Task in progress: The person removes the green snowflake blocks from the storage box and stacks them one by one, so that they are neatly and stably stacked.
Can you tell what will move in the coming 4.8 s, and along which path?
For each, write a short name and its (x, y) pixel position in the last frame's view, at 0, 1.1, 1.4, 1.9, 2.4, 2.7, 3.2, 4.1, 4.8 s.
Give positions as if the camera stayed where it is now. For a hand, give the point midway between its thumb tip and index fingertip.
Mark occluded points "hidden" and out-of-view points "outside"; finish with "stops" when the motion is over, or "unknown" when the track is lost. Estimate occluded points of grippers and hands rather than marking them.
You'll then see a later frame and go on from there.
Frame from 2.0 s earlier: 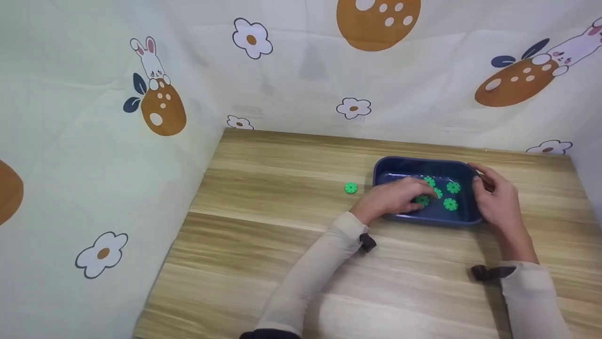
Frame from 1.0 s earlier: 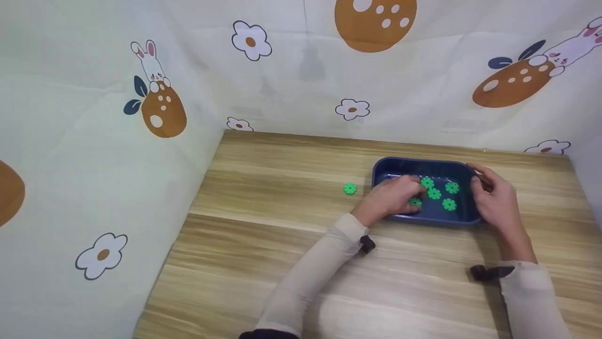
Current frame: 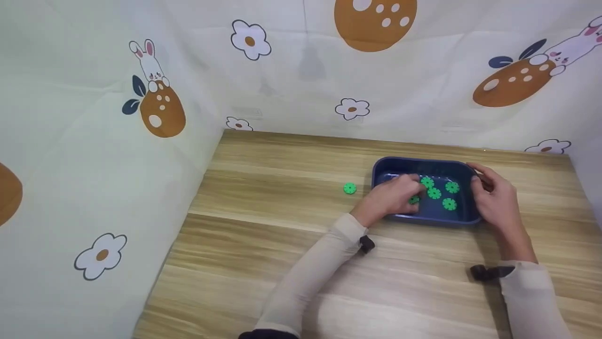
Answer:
green snowflake block: (414, 200) (419, 194) (422, 192) (411, 189) (390, 188) (377, 180) (363, 177) (347, 185) (349, 188)
left hand: (415, 206) (420, 198) (426, 196) (415, 193) (393, 192) (378, 185) (365, 181) (350, 191) (349, 195)

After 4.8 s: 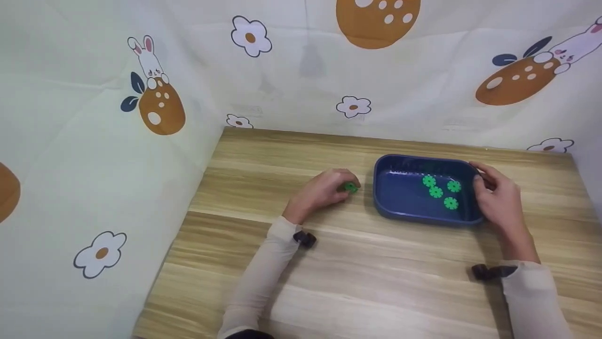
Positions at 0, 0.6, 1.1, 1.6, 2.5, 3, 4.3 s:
left hand: (350, 193) (350, 194) (350, 194) (350, 194) (368, 180) (387, 178) (454, 210)

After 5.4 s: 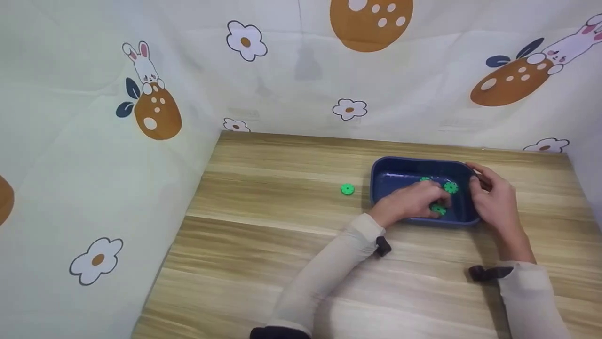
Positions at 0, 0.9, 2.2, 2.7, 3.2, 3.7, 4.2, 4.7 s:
green snowflake block: (438, 209) (430, 196) (375, 177) (348, 178) (344, 184) (347, 187) stops
left hand: (439, 215) (435, 201) (375, 181) (348, 182) (346, 188) (346, 193) stops

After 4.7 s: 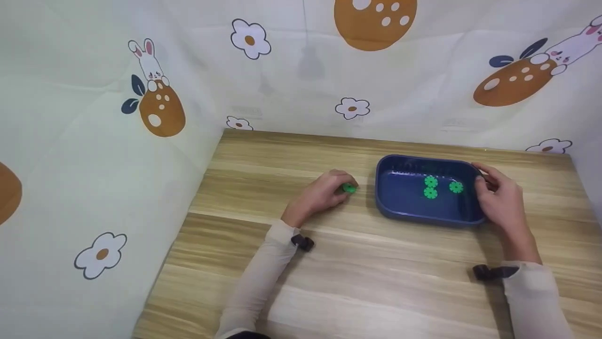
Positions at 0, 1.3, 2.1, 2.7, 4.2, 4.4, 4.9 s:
left hand: (349, 194) (351, 194) (381, 186) (412, 189) (427, 206) (425, 206) (421, 205)

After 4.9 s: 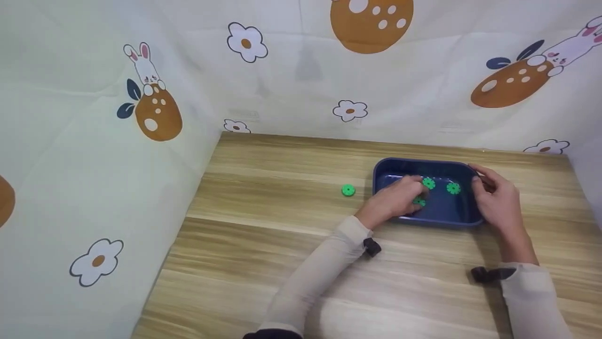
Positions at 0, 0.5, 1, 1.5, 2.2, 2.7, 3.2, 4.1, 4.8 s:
green snowflake block: (420, 202) (420, 201) (422, 201) (423, 199) (415, 191) (401, 180) (381, 176) (350, 181) (349, 190)
left hand: (420, 207) (419, 205) (421, 205) (424, 204) (418, 197) (403, 185) (381, 181) (350, 186) (349, 194)

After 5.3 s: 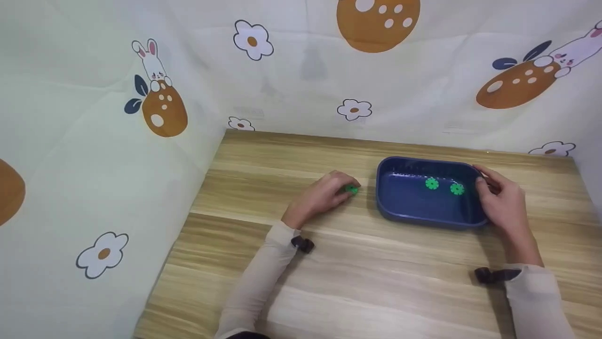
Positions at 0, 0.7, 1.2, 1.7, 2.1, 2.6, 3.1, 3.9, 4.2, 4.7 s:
green snowflake block: (432, 183) (432, 183) (432, 183) (432, 183) (432, 183) (432, 183) (432, 183) (427, 190) (425, 192) (423, 193)
left hand: (352, 193) (351, 194) (353, 192) (362, 185) (380, 186) (411, 186) (427, 187) (430, 197) (426, 198) (424, 199)

